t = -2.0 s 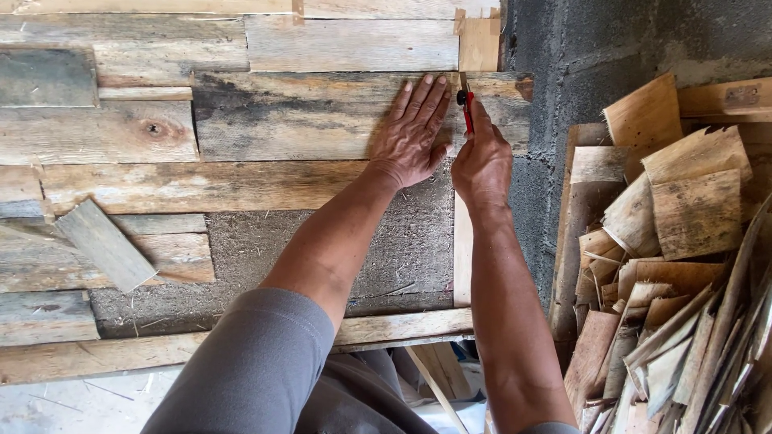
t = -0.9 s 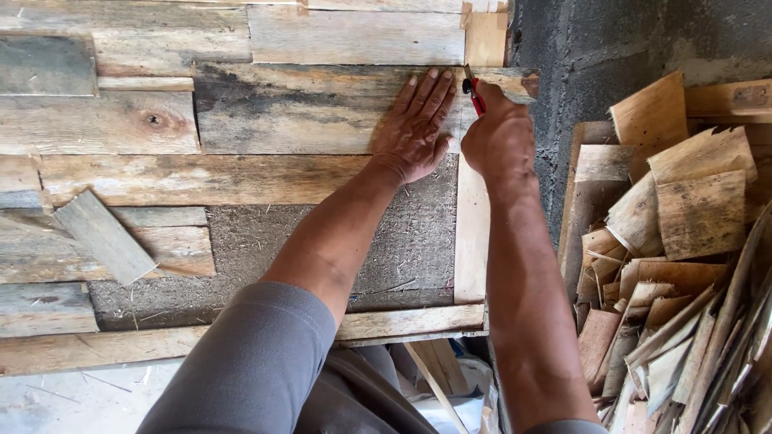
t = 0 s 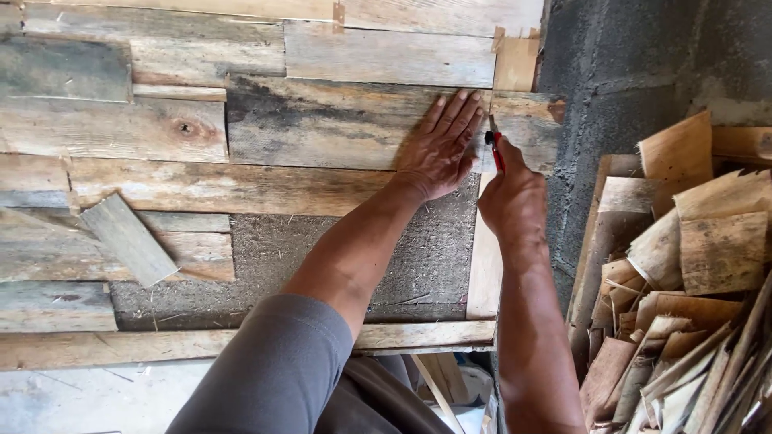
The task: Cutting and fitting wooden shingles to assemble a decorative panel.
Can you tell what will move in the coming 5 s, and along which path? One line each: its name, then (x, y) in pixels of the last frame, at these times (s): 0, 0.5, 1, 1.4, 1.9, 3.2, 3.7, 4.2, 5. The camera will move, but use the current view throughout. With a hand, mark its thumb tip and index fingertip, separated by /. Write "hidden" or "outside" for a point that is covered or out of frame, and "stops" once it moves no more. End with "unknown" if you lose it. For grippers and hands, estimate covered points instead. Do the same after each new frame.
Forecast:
red utility knife: (496, 149) (497, 183) (498, 203) (494, 215) (435, 280) (435, 280) (435, 280) (417, 271) (426, 278)
small square shingle offcut: hidden (529, 132) (529, 132) (529, 132) (529, 132) (522, 134) (469, 230) (366, 298) (366, 298)
left hand: (477, 157)/(478, 108) (479, 160)/(495, 120) (483, 157)/(498, 117) (482, 160)/(497, 119) (486, 160)/(492, 110) (480, 160)/(485, 109) (469, 157)/(474, 112) (466, 162)/(462, 112) (426, 157)/(413, 111)
right hand: (507, 172)/(503, 139) (506, 201)/(503, 166) (507, 220)/(504, 188) (502, 233)/(504, 202) (499, 227)/(507, 215) (539, 154)/(550, 154) (525, 239)/(509, 232) (420, 283)/(430, 260) (432, 291)/(441, 285)

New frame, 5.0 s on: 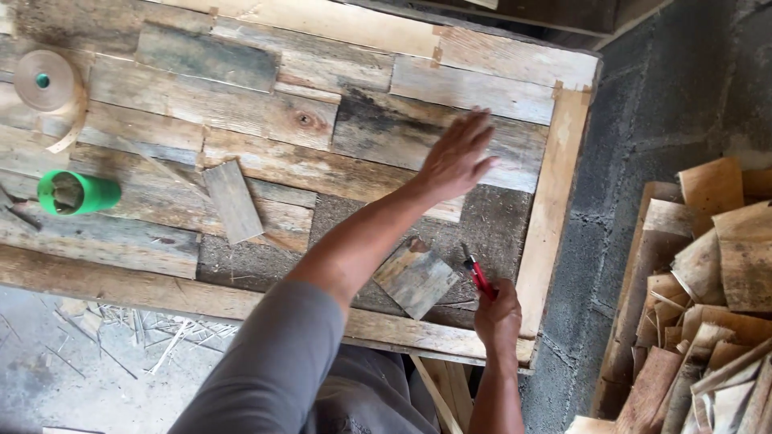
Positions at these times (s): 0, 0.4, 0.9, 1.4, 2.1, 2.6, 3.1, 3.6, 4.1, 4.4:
red utility knife: (478, 276) (455, 231) (403, 142) (393, 119) (420, 132) (449, 144) (466, 204) (449, 236) stops
left hand: (499, 159)/(491, 123) (372, 163)/(360, 139) (369, 168)/(360, 138) (371, 168)/(359, 134) (374, 171)/(363, 136) (373, 168)/(362, 133) (369, 163)/(364, 132) (369, 163)/(364, 131) (367, 160)/(361, 130) (368, 159)/(353, 128)
right hand: (483, 288)/(492, 283) (452, 248)/(455, 235) (412, 148)/(413, 150) (405, 127)/(403, 121) (424, 137)/(420, 130) (433, 167)/(446, 122) (456, 206)/(460, 201) (502, 210)/(502, 209) (548, 194)/(564, 188) (548, 200)/(566, 205)

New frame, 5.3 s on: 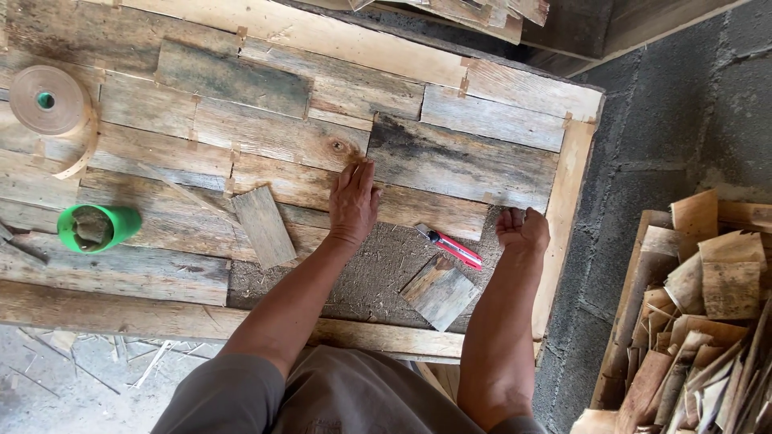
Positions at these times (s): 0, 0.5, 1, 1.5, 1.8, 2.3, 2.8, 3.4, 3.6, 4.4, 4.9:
long grey shingle with black stain: (461, 163) (460, 163) (461, 164) (473, 183) (490, 187) (498, 183) (520, 180) (519, 168) (511, 161) (482, 147) (478, 146)
left hand: (379, 190)/(369, 159) (378, 191)/(369, 159) (378, 193)/(369, 160) (366, 191)/(357, 155) (371, 171)/(357, 136) (384, 127)/(397, 115) (408, 125)/(396, 131) (421, 117)/(406, 110) (422, 116)/(404, 107) (425, 115)/(411, 106) (377, 104)/(384, 105)
right hand: (532, 211)/(529, 210) (522, 203)/(518, 203) (516, 201)/(509, 201) (532, 212)/(524, 214) (544, 219)/(537, 219) (549, 221)/(542, 220) (563, 223)/(558, 223) (555, 212)/(550, 211) (549, 206)/(543, 205) (521, 187)/(519, 193) (517, 186)/(513, 189)

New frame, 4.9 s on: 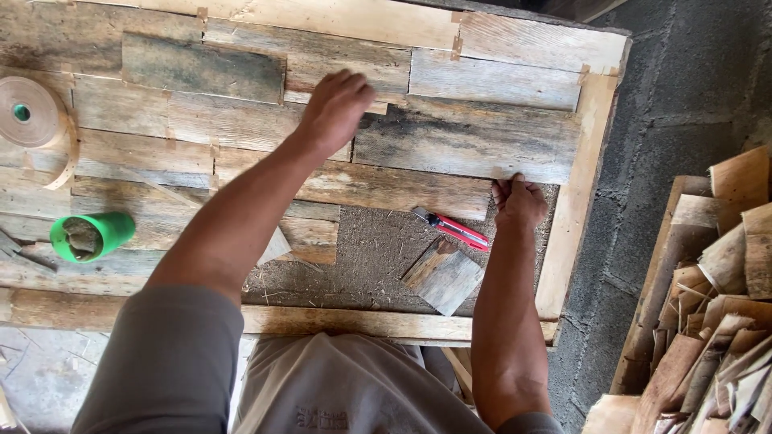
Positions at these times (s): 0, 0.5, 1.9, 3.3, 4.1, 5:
left hand: (355, 99)/(363, 98) (338, 169)/(342, 142) (339, 168)/(352, 149) (339, 168)/(351, 148) (338, 171)/(348, 160) (355, 209)/(347, 168)
right hand: (522, 173)/(518, 177) (521, 173)/(514, 175) (518, 178)/(513, 183) (525, 159)/(553, 137) (481, 203)/(477, 170) (476, 221)/(475, 176)

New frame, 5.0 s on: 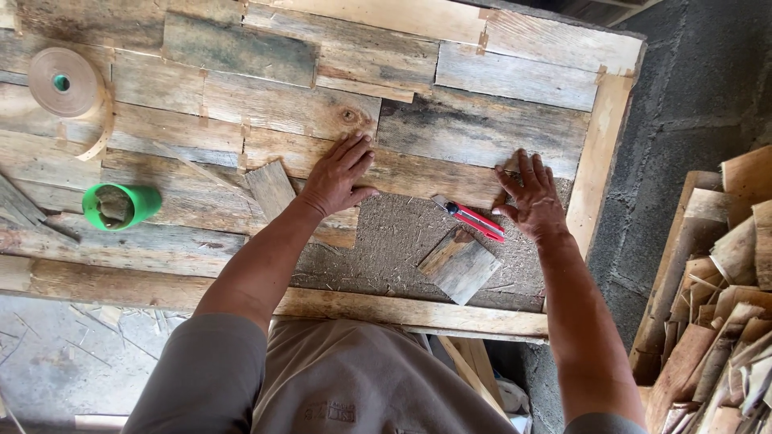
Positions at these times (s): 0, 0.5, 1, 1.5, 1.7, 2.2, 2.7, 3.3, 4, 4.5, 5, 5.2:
red utility knife: (473, 219) (473, 219) (473, 219) (473, 219) (473, 219) (473, 219) (467, 210) (437, 119) (436, 109) (434, 110) (434, 119) (434, 126)
left hand: (377, 193)/(371, 153) (420, 139)/(416, 93) (422, 139)/(421, 94) (423, 140)/(421, 97) (424, 141)/(422, 97) (421, 137)/(428, 102) (422, 138)/(430, 102) (419, 133)/(429, 97) (418, 134)/(429, 93) stops
right hand: (494, 211)/(494, 166) (497, 212)/(495, 168) (492, 195)/(496, 160) (433, 123)/(453, 84) (431, 123)/(450, 84) (460, 195)/(471, 183) (467, 206)/(469, 206) (442, 137)/(446, 117) (446, 127)/(444, 108) (439, 127)/(434, 118) (438, 131)/(438, 118) (440, 141)/(440, 123)

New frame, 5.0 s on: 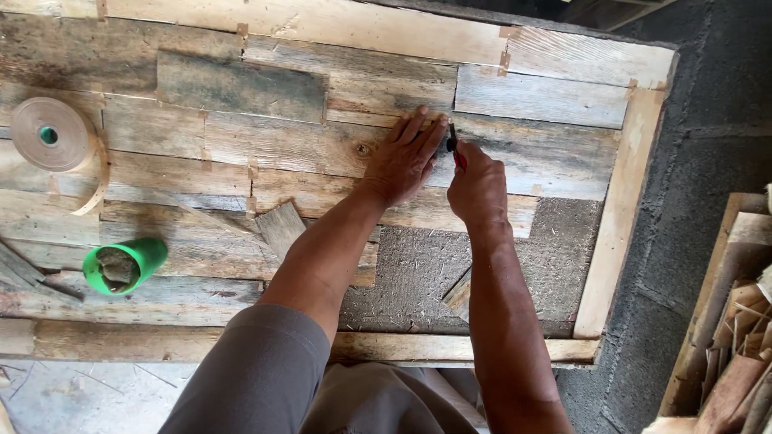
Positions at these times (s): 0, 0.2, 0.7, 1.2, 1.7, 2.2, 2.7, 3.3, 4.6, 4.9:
red utility knife: (457, 153) (457, 159) (454, 144) (456, 141) (451, 145) (448, 145) (457, 159) (438, 153) (406, 125) (407, 130)
left hand: (433, 162)/(445, 120) (435, 162)/(443, 119) (433, 163)/(442, 120) (434, 162)/(445, 120) (433, 161)/(442, 118) (433, 160)/(443, 117) (434, 158)/(437, 112) (422, 146)/(431, 126) (415, 141)/(429, 116) (416, 142)/(429, 120)
right hand: (459, 163)/(458, 147) (461, 171)/(460, 152) (457, 164)/(461, 140) (462, 150)/(458, 135) (459, 159)/(456, 143) (458, 163)/(456, 146) (461, 174)/(463, 150) (443, 168)/(445, 144) (435, 155)/(431, 140) (435, 164)/(433, 145)

